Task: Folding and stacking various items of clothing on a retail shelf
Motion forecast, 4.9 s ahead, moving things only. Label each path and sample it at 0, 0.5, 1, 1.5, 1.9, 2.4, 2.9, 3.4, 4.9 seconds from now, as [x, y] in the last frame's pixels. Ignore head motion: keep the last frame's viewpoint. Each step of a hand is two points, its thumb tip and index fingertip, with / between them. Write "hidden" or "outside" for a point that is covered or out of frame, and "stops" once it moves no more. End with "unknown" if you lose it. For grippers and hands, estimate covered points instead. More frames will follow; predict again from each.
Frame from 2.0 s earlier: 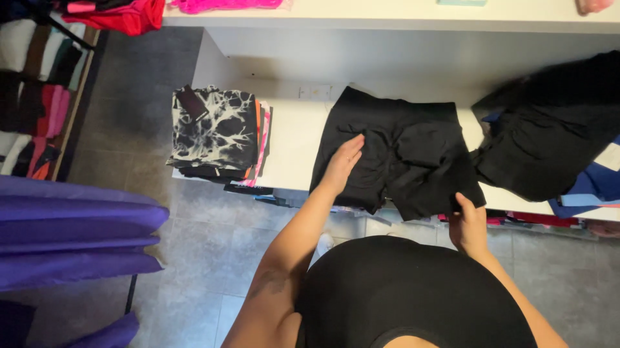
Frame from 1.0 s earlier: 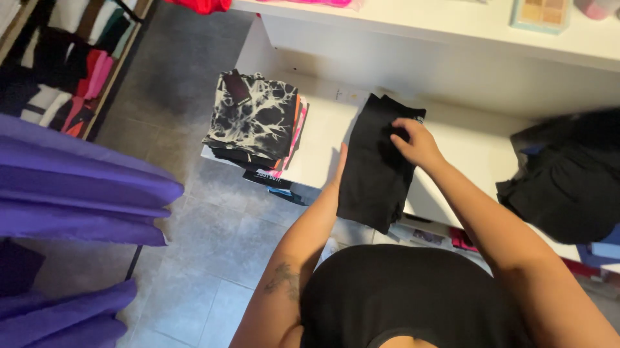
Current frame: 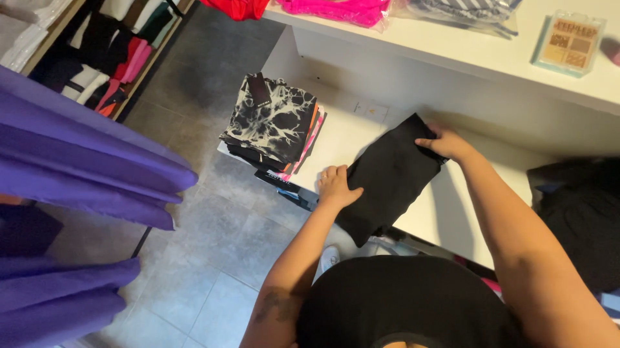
black shorts: [390, 179] [417, 190] [416, 187] [416, 186] [421, 185] [414, 188] [410, 189] [416, 188] [411, 196]
left hand: [363, 190]/[345, 168] [355, 167]/[352, 161] [354, 177]/[342, 173] [355, 183]/[341, 169] [352, 181]/[356, 177] [364, 208]/[354, 196] [364, 160]/[365, 154] [361, 154]/[353, 157] [369, 184]/[361, 161]
right hand: [412, 142]/[419, 132] [483, 191]/[486, 179] [458, 238]/[470, 228] [448, 222]/[459, 221] [473, 206]/[480, 216] [463, 209]/[464, 220] [474, 187]/[487, 180] [481, 186]/[482, 192] [451, 203]/[466, 185]

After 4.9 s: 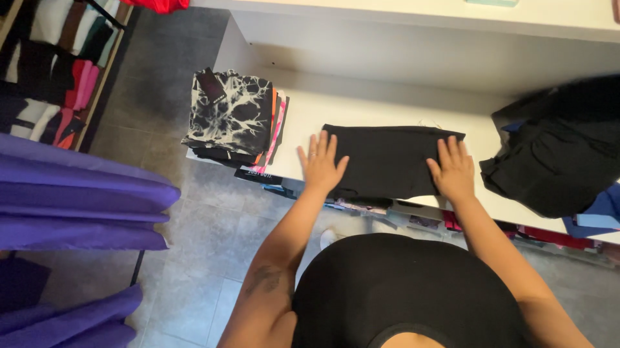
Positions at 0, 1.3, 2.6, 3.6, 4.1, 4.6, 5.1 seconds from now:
black shorts: [389, 161] [407, 161] [366, 158] [368, 165] stops
white paper brand tag: hidden hidden [416, 156] [431, 100] [416, 119] [317, 163] [293, 182]
left hand: [347, 158]/[334, 136] [374, 148]/[387, 143] [350, 154]/[328, 123] [364, 167]/[365, 146] [368, 162]/[364, 147] [313, 153]/[314, 155] [292, 171]/[292, 174]
right hand: [429, 159]/[440, 139] [447, 168]/[460, 151] [364, 176]/[371, 157] [443, 106]/[444, 103] [428, 127]/[431, 125] [378, 139]/[380, 132] [384, 119]/[387, 120]

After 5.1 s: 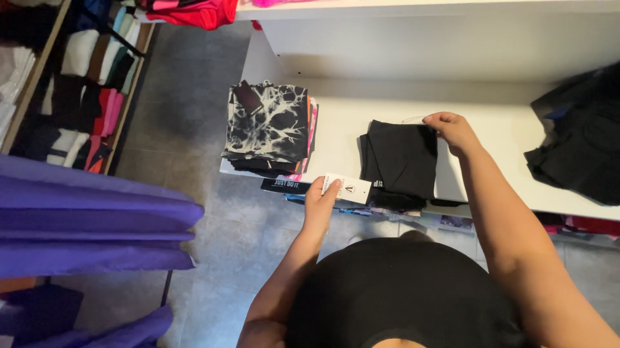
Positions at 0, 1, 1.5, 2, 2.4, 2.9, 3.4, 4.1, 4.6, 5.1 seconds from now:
white paper brand tag: [347, 189] [414, 124] [406, 125] [410, 129] [404, 131] [404, 132] [404, 132] [405, 130] [407, 128] [409, 133]
left hand: [341, 178]/[340, 181] [404, 127]/[397, 123] [406, 130]/[397, 127] [409, 134]/[400, 134] [403, 133]/[395, 135] [402, 133]/[395, 135] [402, 134]/[395, 136] [402, 133]/[394, 136] [408, 130]/[402, 135] [407, 136]/[399, 135]
right hand: [424, 119]/[426, 119] [406, 117]/[407, 116] [427, 125]/[425, 117] [428, 124]/[425, 119] [420, 127]/[419, 122] [419, 129]/[417, 124] [420, 129]/[419, 125] [420, 138]/[422, 111] [430, 128]/[428, 112] [442, 120]/[425, 120]

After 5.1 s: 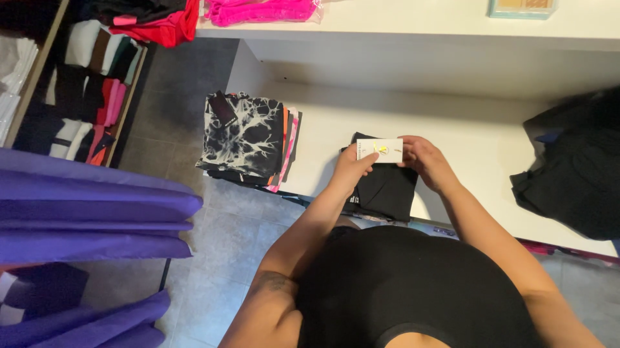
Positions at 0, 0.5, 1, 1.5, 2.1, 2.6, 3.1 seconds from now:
black shorts: [384, 183] [380, 181] [384, 183] [383, 180] [387, 183] [253, 141] [213, 141]
white paper brand tag: [380, 151] [383, 169] [378, 170] [391, 164] [390, 169] [255, 123] [209, 124]
left hand: [377, 154]/[371, 151] [357, 180]/[338, 168] [356, 170]/[354, 162] [352, 165]/[340, 159] [376, 176]/[362, 170] [214, 141]/[207, 122] [190, 131]/[182, 112]
right hand: [413, 140]/[400, 137] [405, 176]/[421, 169] [377, 163]/[376, 135] [376, 153]/[382, 132] [393, 183]/[405, 172] [278, 158]/[283, 126] [249, 146]/[264, 116]

